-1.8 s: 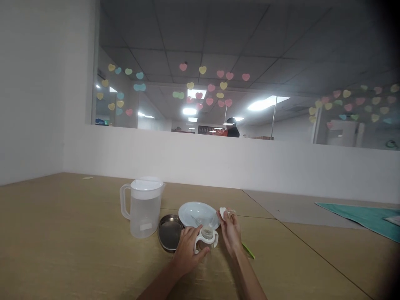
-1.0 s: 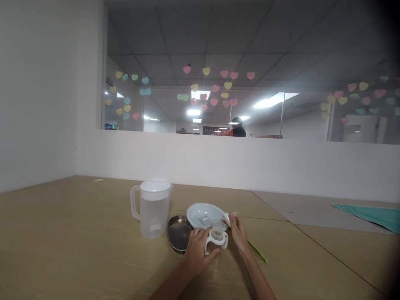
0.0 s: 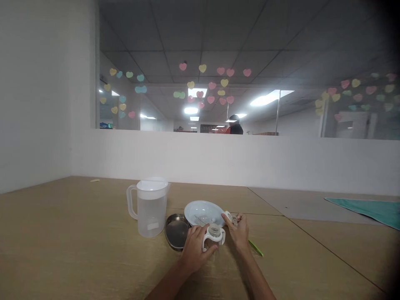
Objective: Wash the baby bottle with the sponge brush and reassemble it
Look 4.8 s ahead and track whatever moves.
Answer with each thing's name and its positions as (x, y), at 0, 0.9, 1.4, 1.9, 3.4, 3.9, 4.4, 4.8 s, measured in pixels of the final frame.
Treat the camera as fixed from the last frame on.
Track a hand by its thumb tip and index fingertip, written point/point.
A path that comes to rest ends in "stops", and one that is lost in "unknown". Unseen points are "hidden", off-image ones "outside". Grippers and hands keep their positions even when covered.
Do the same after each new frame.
translucent plastic pitcher with lid: (151, 207) (151, 207) (151, 205) (159, 202) (150, 205) (152, 204) (151, 207) (151, 207)
yellow sponge brush with green handle: (251, 243) (251, 243) (251, 243) (251, 243) (251, 243) (251, 243) (234, 216) (230, 216)
white bottle collar ring: (228, 216) (229, 220) (219, 219) hidden hidden hidden hidden hidden
left hand: (216, 245)/(211, 225) (172, 212)/(156, 202) (163, 209)/(140, 205) (167, 210)/(148, 201) (161, 210)/(137, 209) (166, 211)/(145, 206) (205, 215)/(208, 216) (206, 214)/(206, 217)
right hand: (224, 214)/(234, 218) (223, 217)/(228, 213) (219, 218)/(218, 216) (221, 223)/(217, 227) (223, 224)/(221, 233) (239, 222)/(233, 228) (245, 233)/(243, 238) (255, 246)/(248, 240)

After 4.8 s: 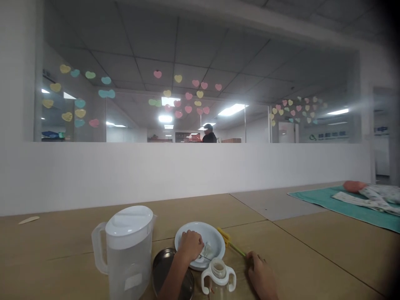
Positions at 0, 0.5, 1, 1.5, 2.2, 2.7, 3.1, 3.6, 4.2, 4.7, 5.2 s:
yellow sponge brush with green handle: (241, 252) (239, 250) (232, 248) (225, 243) (230, 246) (237, 252) (237, 252) (234, 251) (238, 236) (225, 243) (238, 233)
bottle straw with clear disc and white weight: hidden hidden hidden hidden hidden hidden (207, 255) (202, 246) (200, 227) stops
left hand: (202, 243)/(202, 245) (200, 259)/(202, 256) (192, 243)/(192, 243) unknown
right hand: (257, 268)/(248, 261) (263, 271)/(248, 260) (247, 262)/(240, 262) (240, 258)/(231, 254) (240, 261)/(232, 257) (244, 264)/(236, 255) (243, 263)/(236, 254) (243, 262)/(235, 255) (246, 245)/(239, 242) (231, 246)/(228, 248) (241, 244)/(238, 238)

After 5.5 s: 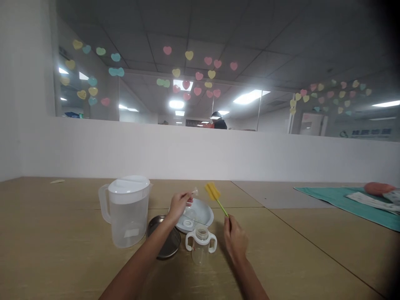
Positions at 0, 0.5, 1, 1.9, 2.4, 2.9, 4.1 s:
yellow sponge brush with green handle: (222, 207) (221, 212) (221, 211) (215, 213) (212, 216) (219, 212) (220, 212)
bottle straw with clear disc and white weight: (191, 197) (187, 195) hidden hidden (163, 234) stops
clear plastic bottle cap: hidden hidden hidden (191, 204) (187, 205) hidden (159, 222)
right hand: (225, 219)/(223, 217) (229, 220)/(228, 227) (227, 221)/(227, 226) (223, 221)/(221, 225) (222, 222)/(221, 222) (227, 220)/(226, 223) (227, 220)/(224, 225)

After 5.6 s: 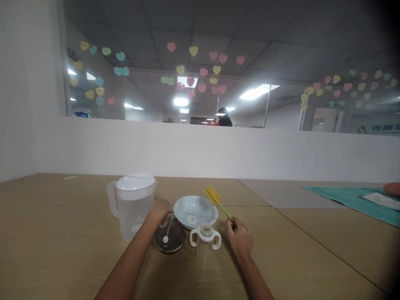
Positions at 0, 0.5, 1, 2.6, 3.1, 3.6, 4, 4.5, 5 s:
clear baby bottle with white handles: (205, 242) (205, 242) (205, 242) (205, 242) (205, 242) (212, 248) (185, 196) (188, 195) (213, 237)
yellow sponge brush with green handle: (224, 209) (225, 209) (224, 208) (226, 209) (227, 208) (228, 208) (215, 214) (217, 213) (225, 221)
white bottle collar ring: (191, 219) (191, 219) (192, 220) hidden hidden (160, 229) stops

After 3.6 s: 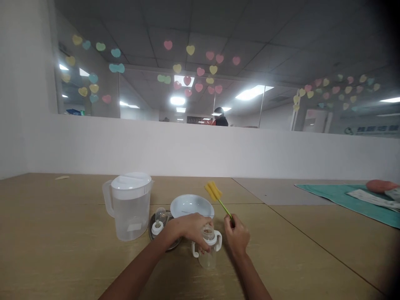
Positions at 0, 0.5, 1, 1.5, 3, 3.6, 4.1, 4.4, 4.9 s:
clear baby bottle with white handles: (208, 245) (181, 195) (184, 194) (209, 234) (197, 237) stops
yellow sponge brush with green handle: (224, 206) (211, 212) (213, 211) (220, 218) (220, 228) stops
bottle straw with clear disc and white weight: (164, 230) (164, 230) hidden hidden (170, 216) (191, 198) (191, 206) (192, 208) (191, 212)
left hand: (209, 249)/(212, 229) (186, 203)/(193, 187) (190, 199)/(197, 196) (213, 236)/(215, 205) (171, 209)/(171, 208) (193, 195)/(192, 201) (194, 203)/(195, 205) (194, 206)/(194, 206) (197, 205)/(196, 209)
right hand: (228, 215)/(226, 221) (222, 219)/(218, 216) (222, 217)/(222, 219) (223, 220)/(223, 222) (230, 214)/(230, 215) (231, 216)/(233, 213) (235, 210)/(234, 213) (231, 207)/(228, 212) (228, 207)/(227, 211)

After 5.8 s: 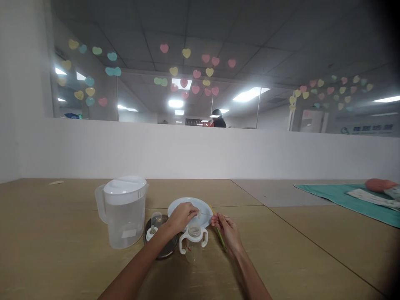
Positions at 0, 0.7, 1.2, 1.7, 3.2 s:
bottle straw with clear disc and white weight: (194, 215) (201, 211) (199, 208) (202, 206) (184, 209)
thin wire straw brush: hidden hidden hidden (205, 208) (201, 218)
left hand: (199, 211)/(199, 216) (203, 209)/(207, 212) (200, 205)/(204, 209) (203, 201)/(207, 205) (184, 207)/(187, 211)
right hand: (217, 212)/(214, 213) (222, 210)/(217, 213) (216, 209)/(208, 214) (208, 200)/(207, 215) (217, 214)/(211, 221)

